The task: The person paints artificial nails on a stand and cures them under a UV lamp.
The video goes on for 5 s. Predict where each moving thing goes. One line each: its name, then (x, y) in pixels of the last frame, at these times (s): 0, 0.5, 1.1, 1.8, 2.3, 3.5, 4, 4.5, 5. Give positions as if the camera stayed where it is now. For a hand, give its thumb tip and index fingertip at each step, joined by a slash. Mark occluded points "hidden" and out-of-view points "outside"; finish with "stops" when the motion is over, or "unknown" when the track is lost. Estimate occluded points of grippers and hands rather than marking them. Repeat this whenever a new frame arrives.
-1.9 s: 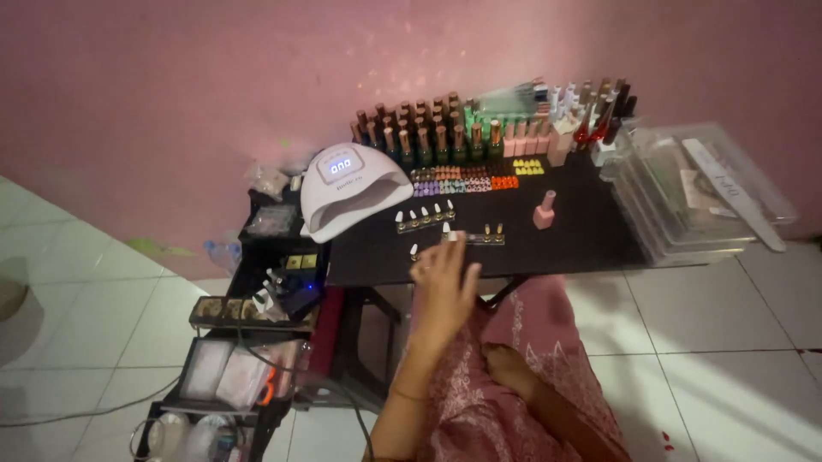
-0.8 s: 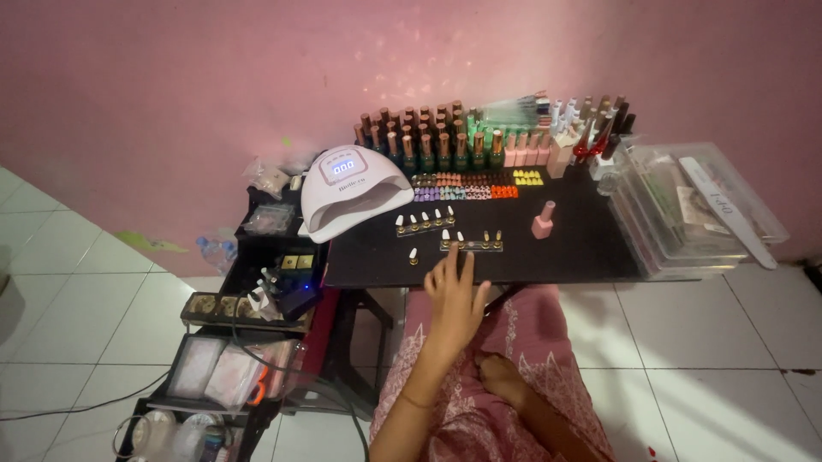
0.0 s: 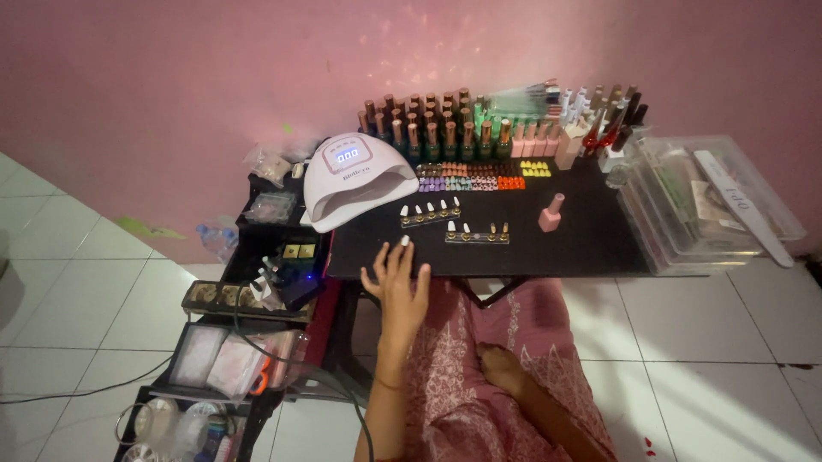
artificial nail on a small gold holder: (492, 231) (492, 231) (492, 231) (492, 231) (488, 222) (523, 237) (543, 243) stops
left hand: (428, 266)/(412, 246) (376, 207)/(364, 199) (382, 203)/(360, 199) (456, 246)/(444, 220) (492, 241)/(490, 233) (519, 236)/(518, 240) (536, 245)/(539, 237) stops
right hand: (485, 362)/(478, 357) (484, 363)/(479, 360) (480, 353)/(476, 349) (507, 297)/(515, 307) (496, 239)/(500, 230) (540, 202)/(557, 188) (544, 195)/(549, 188) (546, 195)/(556, 193) (556, 189)/(559, 181)

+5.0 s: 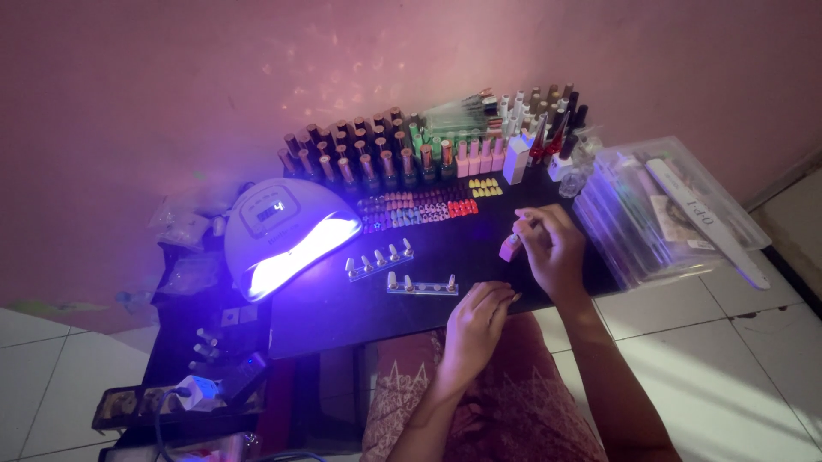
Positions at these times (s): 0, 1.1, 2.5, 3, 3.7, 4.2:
artificial nail on a small gold holder: (516, 296) (515, 298) (516, 296) (461, 299) (452, 299) (452, 301)
pink nail polish cap with brush: (525, 221) (530, 222) (549, 220) (507, 257) (484, 283) (479, 282)
left hand: (508, 303)/(512, 294) (509, 300)/(513, 300) (511, 300)/(513, 301) (456, 298)/(456, 297) stops
right hand: (519, 226)/(521, 217) (527, 220)/(525, 210) (561, 215)/(547, 209) (504, 261)/(511, 252) (476, 295)/(500, 268) (472, 295)/(488, 271)

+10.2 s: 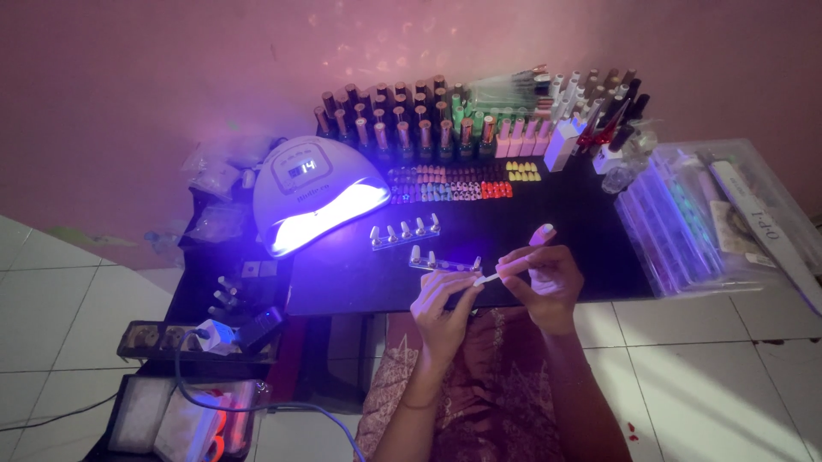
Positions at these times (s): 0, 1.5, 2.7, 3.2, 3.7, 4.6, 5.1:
pink nail polish cap with brush: (514, 267) (510, 269) (524, 260) (529, 260) (517, 269) stops
right hand: (502, 279)/(528, 259) (498, 280)/(524, 263) (509, 266)/(538, 256) (516, 266)/(547, 255) (501, 282)/(531, 263) stops

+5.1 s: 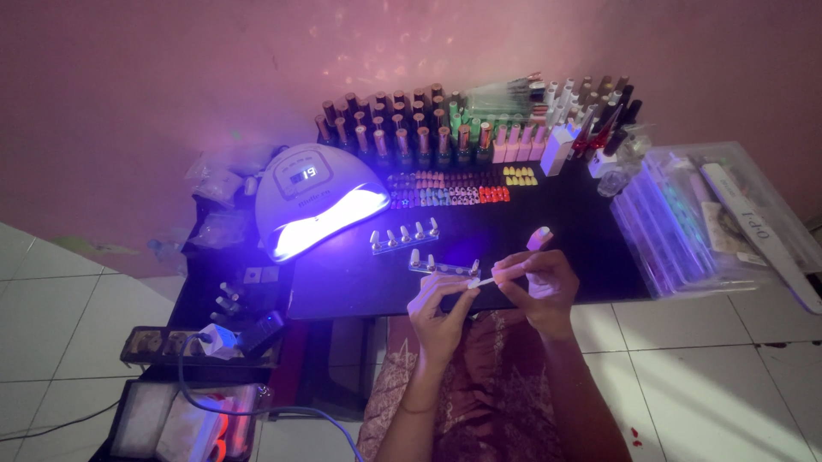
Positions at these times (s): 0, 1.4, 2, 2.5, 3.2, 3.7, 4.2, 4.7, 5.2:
pink nail polish cap with brush: (510, 273) (509, 273) (509, 271) (510, 270) (520, 264) (518, 264) (516, 266) (523, 261) (529, 259)
right hand: (495, 284)/(524, 267) (496, 283)/(523, 266) (496, 283)/(522, 265) (498, 280)/(524, 265) (508, 270)/(534, 257) (507, 271)/(532, 258) (503, 275)/(529, 259) (510, 267)/(538, 253) (516, 263)/(547, 254)

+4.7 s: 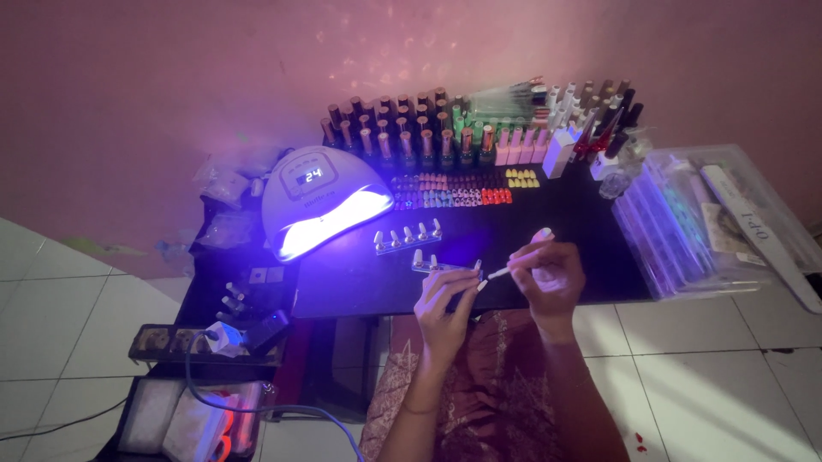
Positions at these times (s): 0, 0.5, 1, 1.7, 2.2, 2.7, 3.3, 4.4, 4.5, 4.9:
artificial nail on a small gold holder: (482, 285) (475, 281) (473, 280) (473, 280) (474, 281) (474, 283) (409, 281) (384, 281) stops
pink nail polish cap with brush: (523, 262) (529, 260) (511, 270) (535, 258) (564, 220) (559, 221) (544, 231) (555, 227) stops
left hand: (478, 282)/(478, 283) (480, 283)/(474, 282) (479, 281)/(473, 282) (477, 280)/(472, 281) (477, 282)/(473, 282) (478, 283)/(474, 283) (416, 279)/(406, 282) (394, 282)/(384, 285) (394, 283)/(383, 284) (394, 299)/(370, 280)
right hand: (510, 268)/(538, 254) (517, 264)/(546, 254) (496, 281)/(526, 267) (526, 261)/(549, 247) (560, 222)/(572, 212) (557, 222)/(569, 211) (531, 238)/(554, 211) (532, 246)/(556, 200) stops

